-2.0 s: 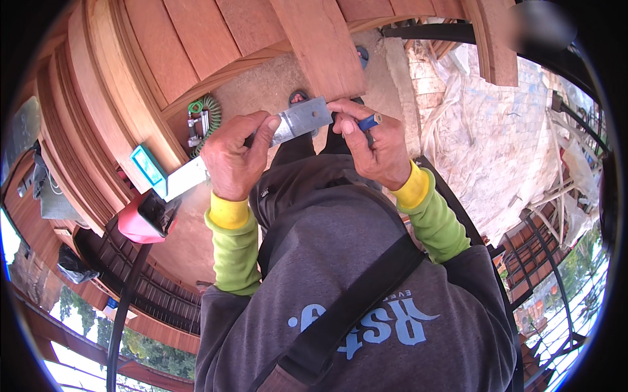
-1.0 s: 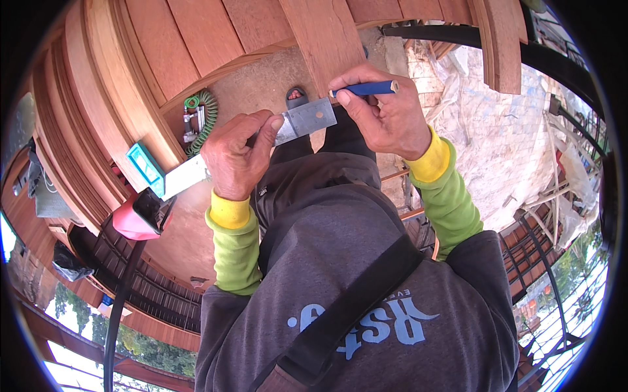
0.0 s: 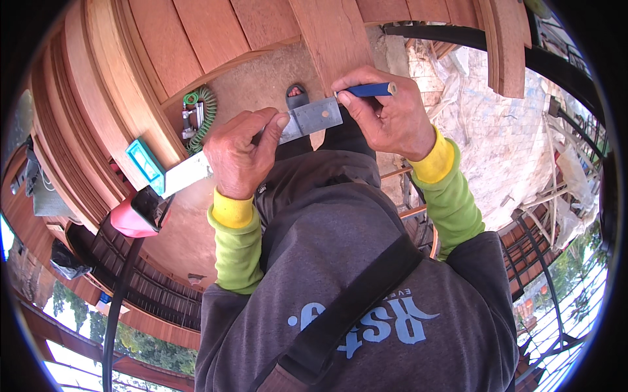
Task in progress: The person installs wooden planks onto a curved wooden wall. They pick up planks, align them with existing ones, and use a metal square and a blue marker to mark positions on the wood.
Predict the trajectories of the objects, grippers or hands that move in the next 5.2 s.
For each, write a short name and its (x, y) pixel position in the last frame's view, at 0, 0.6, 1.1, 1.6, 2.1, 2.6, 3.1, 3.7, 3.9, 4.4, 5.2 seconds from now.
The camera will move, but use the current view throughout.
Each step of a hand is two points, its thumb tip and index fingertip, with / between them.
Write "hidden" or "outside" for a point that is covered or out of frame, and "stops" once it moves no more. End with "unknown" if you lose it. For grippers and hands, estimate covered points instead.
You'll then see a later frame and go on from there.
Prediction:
metal try square with turquoise handle: (204, 166) (204, 165) (203, 165) (201, 165) (326, 137) (433, 3) outside stops
blue carpenter pencil: (366, 90) (363, 86) (361, 78) (359, 74) (391, 151) (466, 94) (429, 61) (370, 49) (366, 45) (418, 118) (405, 121)
reddish wooden plank: (330, 31) (330, 31) (330, 31) (330, 31) (330, 31) (330, 31) outside outside outside outside hidden
left hand: (282, 118)/(275, 116) (283, 118)/(274, 117) (282, 117)/(275, 115) (282, 118)/(273, 114) (350, 60)/(320, 66) outside (348, 37)/(272, 27) (257, 16)/(264, 22) (246, 18)/(259, 22) (249, 17)/(260, 30) outside
right hand: (344, 96)/(342, 88) (341, 93)/(338, 86) (340, 91)/(339, 84) (340, 87)/(338, 83) (379, 149)/(362, 130) (452, 78)/(426, 90) (412, 45)/(398, 46) (350, 38)/(354, 63) (347, 32)/(352, 60) (407, 100)/(402, 108) (392, 104)/(388, 125)

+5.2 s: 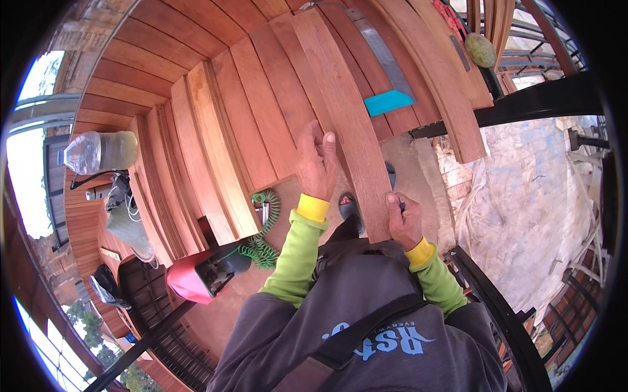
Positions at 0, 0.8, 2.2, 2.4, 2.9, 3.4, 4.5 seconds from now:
blue carpenter pencil: (401, 206) (370, 172) (385, 195) (385, 194) (385, 191) (385, 194) (386, 200)
reddish wooden plank: (342, 108) (323, 98) (327, 117) (328, 116) (330, 113) (327, 113) (323, 115)
left hand: (336, 136)/(312, 124) (320, 103)/(299, 95) (337, 120)/(307, 109) (336, 121)/(306, 109) (351, 121)/(300, 107) (352, 121)/(302, 108) (316, 58)/(280, 61)
right hand: (389, 195)/(392, 211) (358, 169)/(365, 172) (361, 199)/(377, 192) (359, 199)/(377, 194) (358, 197)/(373, 192) (358, 199)/(372, 191) (361, 203)/(374, 194)

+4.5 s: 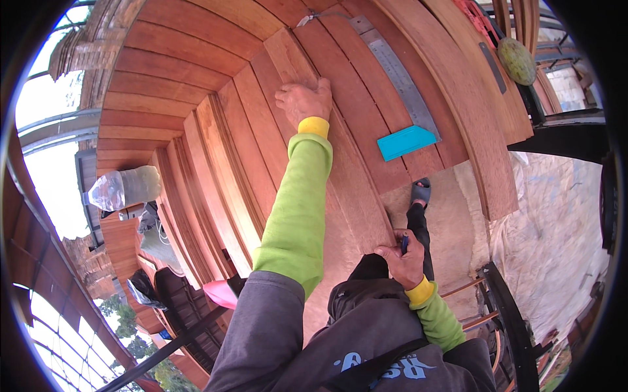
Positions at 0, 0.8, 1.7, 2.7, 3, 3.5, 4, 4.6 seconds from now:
blue carpenter pencil: (404, 244) (404, 242) (372, 139) (407, 252) (393, 230) (422, 287) (377, 177) (345, 110)
reddish wooden plank: (336, 152) (333, 151) (342, 150) (335, 155) (334, 159) (333, 158) (337, 149) (331, 131)
right hand: (377, 248)/(392, 236) (376, 248)/(392, 235) (360, 142)/(365, 143) (402, 254)/(402, 242) (388, 232)/(389, 224) (416, 286)/(417, 277) (371, 180)/(373, 175) (340, 109)/(342, 110)

